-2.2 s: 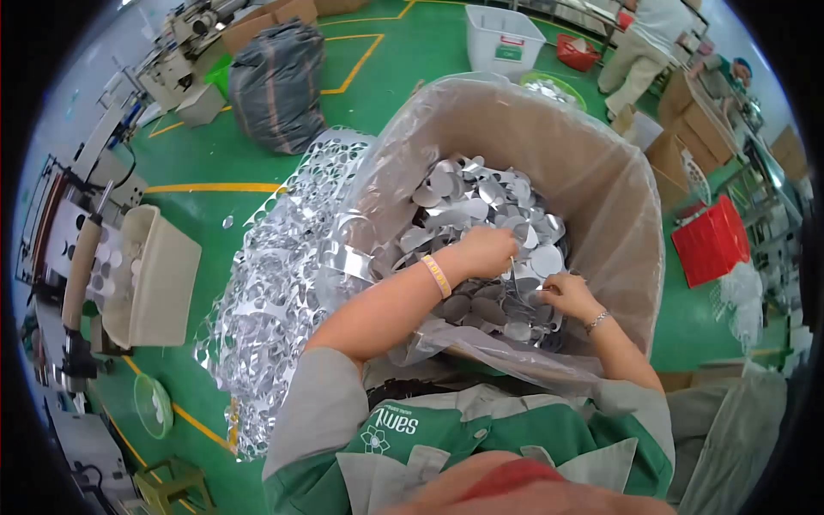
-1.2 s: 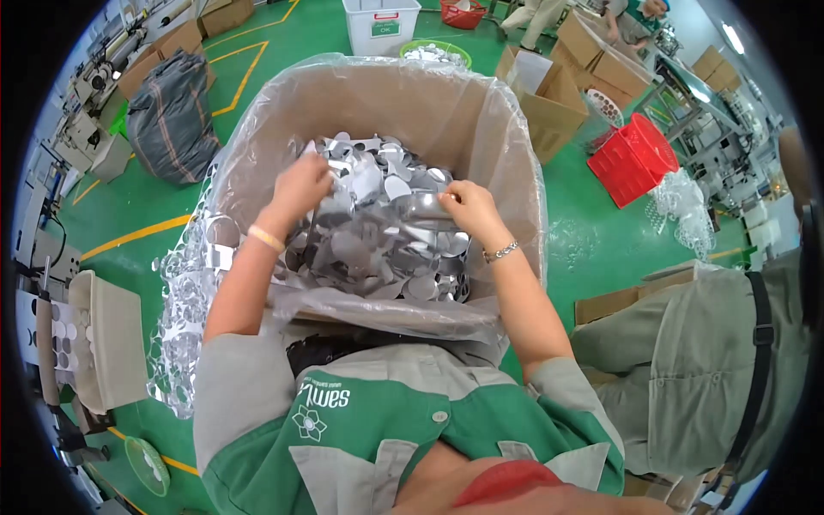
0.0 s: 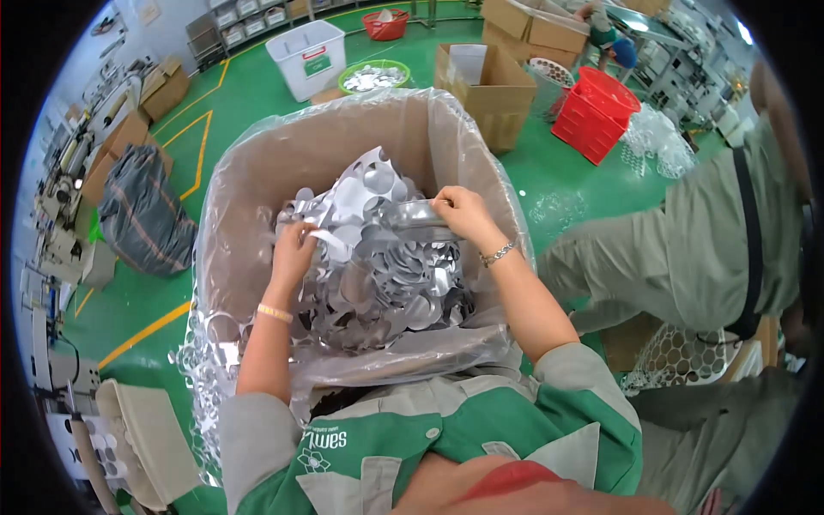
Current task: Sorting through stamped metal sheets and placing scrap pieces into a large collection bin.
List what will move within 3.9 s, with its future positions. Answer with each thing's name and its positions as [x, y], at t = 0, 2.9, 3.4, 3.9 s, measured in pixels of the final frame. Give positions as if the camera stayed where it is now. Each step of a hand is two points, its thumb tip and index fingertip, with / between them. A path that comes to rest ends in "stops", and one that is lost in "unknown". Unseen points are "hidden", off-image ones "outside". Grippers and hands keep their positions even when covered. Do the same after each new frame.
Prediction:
round stainless steel dish: [415, 219] [355, 213] [401, 252] [374, 262]
perforated silver metal sheet: [357, 212] [294, 255] [312, 251] [304, 254]
left hand: [312, 238]/[313, 228] [244, 246]/[247, 235] [238, 245]/[240, 235] [246, 235]/[244, 224]
right hand: [434, 203]/[440, 206] [380, 190]/[386, 179] [412, 251]/[418, 228] [407, 225]/[411, 216]

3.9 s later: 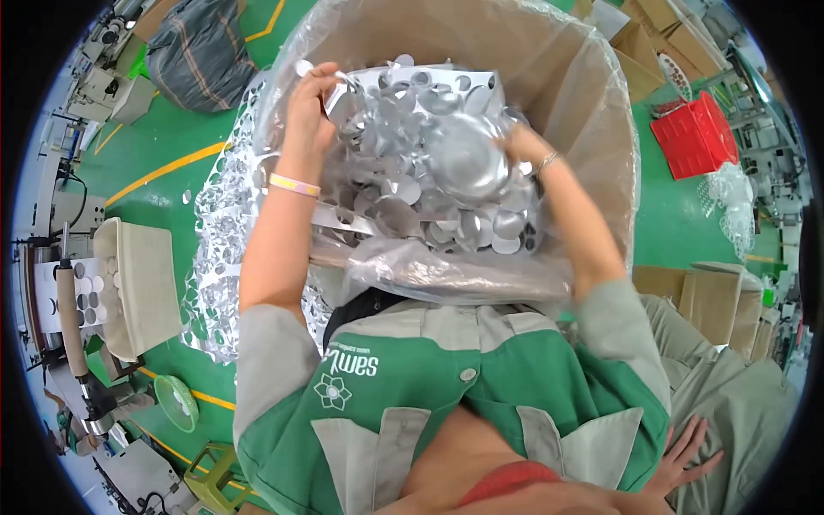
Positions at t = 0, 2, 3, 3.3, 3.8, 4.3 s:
round stainless steel dish: [465, 156] [487, 210] [471, 159] [514, 175] [494, 66] [493, 180]
perforated silver metal sheet: [406, 116] [458, 253] [413, 104] [412, 115] [388, 116] [419, 116]
left hand: [342, 72]/[344, 59] [444, 316]/[444, 311] [329, 48]/[320, 37] [298, 61]/[292, 52] [319, 59]/[324, 43] [318, 52]/[322, 41]
right hand: [519, 136]/[523, 128] [501, 183]/[508, 171] [501, 139]/[501, 128] [518, 164]/[529, 143] [571, 67]/[563, 45] [516, 177]/[520, 157]

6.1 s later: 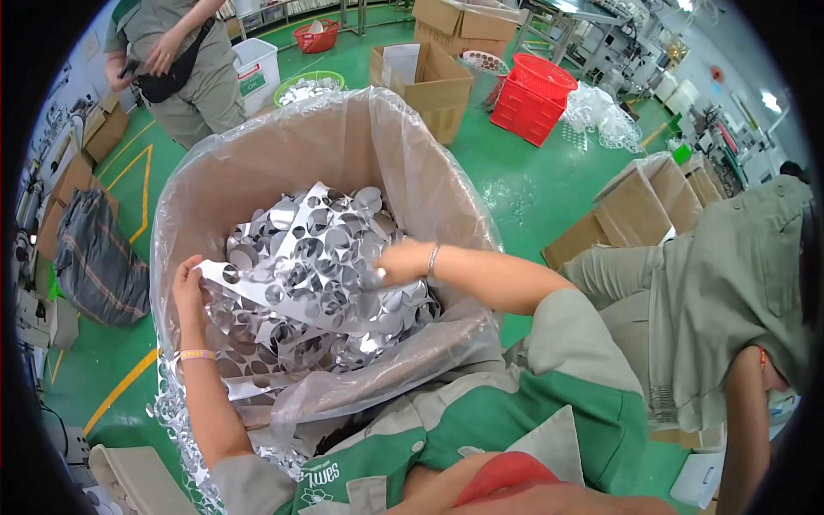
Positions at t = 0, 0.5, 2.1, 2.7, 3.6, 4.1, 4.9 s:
round stainless steel dish: [366, 274] [357, 273] [317, 272] [317, 272] [356, 301] stops
perforated silver metal sheet: [303, 257] [302, 261] [301, 262] [305, 260] [319, 263] stops
left hand: [198, 269]/[200, 258] [208, 271]/[208, 258] [303, 301]/[293, 301] [306, 301]/[296, 301] [333, 320]/[320, 314] stops
right hand: [387, 282]/[382, 270] [374, 261]/[369, 260] unknown

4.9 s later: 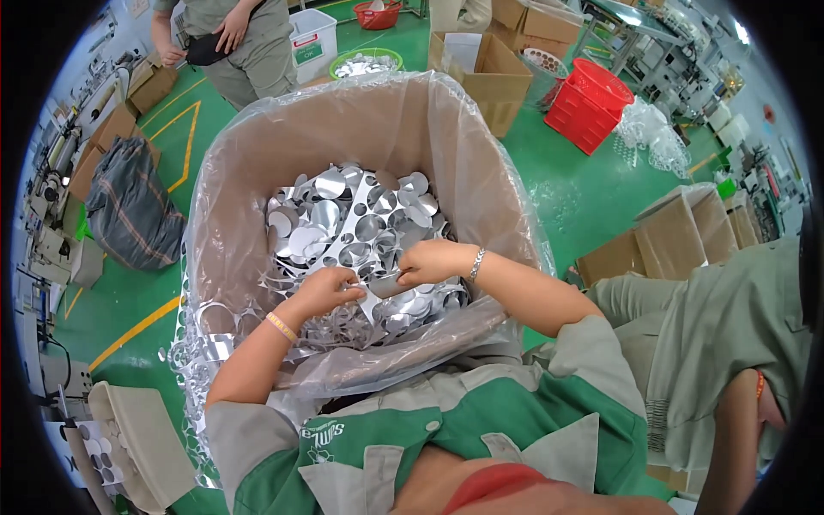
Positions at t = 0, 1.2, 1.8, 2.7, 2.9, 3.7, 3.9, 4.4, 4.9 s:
round stainless steel dish: [391, 282] [395, 288] [398, 287] [402, 279] [405, 276] [417, 206] [356, 102] [401, 210] [369, 276]
perforated silver metal sheet: [360, 234] hidden [359, 241] [361, 237] [364, 241] [294, 232] [249, 274] [218, 297] [342, 373]
right hand: [403, 283]/[412, 275] [413, 289]/[414, 281] [406, 278]/[418, 276] [411, 274]/[422, 270] [412, 273]/[425, 270] [425, 187]/[440, 185] [422, 76]/[418, 69] [395, 192]/[404, 173] [374, 225]/[372, 214]

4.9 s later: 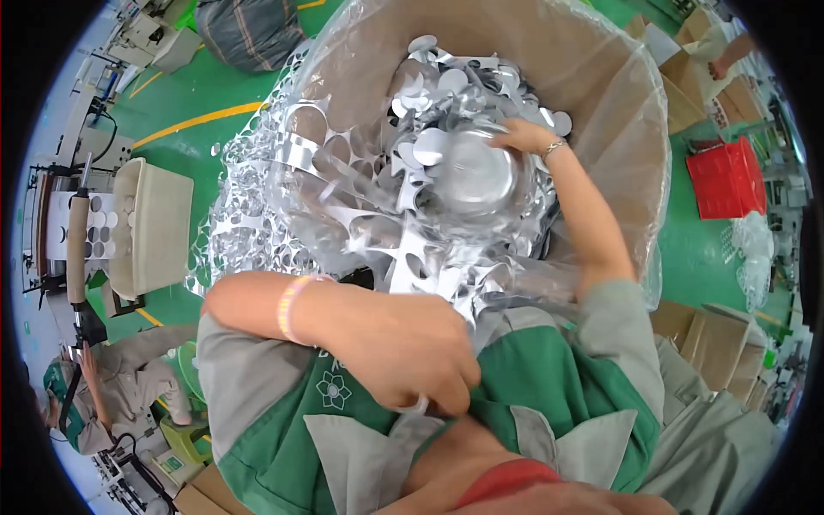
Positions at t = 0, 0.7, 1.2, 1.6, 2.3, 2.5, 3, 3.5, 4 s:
round stainless steel dish: [476, 173] [695, 121] [691, 436] [689, 447] [683, 442] [685, 433] [686, 423] [673, 433] [681, 423]
perforated silver metal sheet: [431, 251] [477, 153] [490, 176] [484, 176] [484, 178] stops
left hand: [416, 402]/[416, 385] [443, 55]/[446, 66] [459, 102]/[463, 108] [461, 105]/[464, 107] [459, 105]/[463, 108] [458, 108]/[462, 110] [458, 108]/[462, 111] [463, 107]/[466, 112] [467, 108]/[470, 112]
right hand: [510, 131]/[512, 120] [769, 192]/[758, 186] outside outside outside outside outside unknown

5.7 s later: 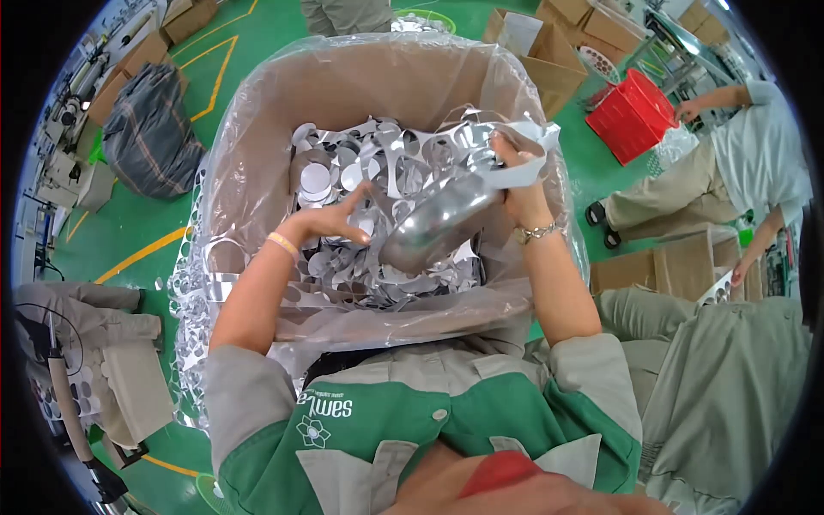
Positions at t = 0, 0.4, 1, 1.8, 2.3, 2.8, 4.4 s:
round stainless steel dish: [444, 221] [447, 230] [452, 248] [452, 248] [452, 248] [452, 248] [420, 196]
perforated silver metal sheet: [431, 161] [408, 195] [334, 168] [325, 156] [339, 158] [349, 155] [294, 183]
left hand: [365, 243]/[361, 182] [402, 215]/[413, 212] [320, 157]/[332, 163] [304, 144]/[317, 150] [296, 154]/[314, 150] [290, 168]/[305, 147] [229, 129]/[235, 119]
right hand: [496, 137]/[489, 136] [405, 226]/[394, 217] [428, 190]/[429, 170] [417, 206]/[420, 201] [418, 205]/[420, 201] [415, 208]/[417, 203] [445, 218]/[453, 191]

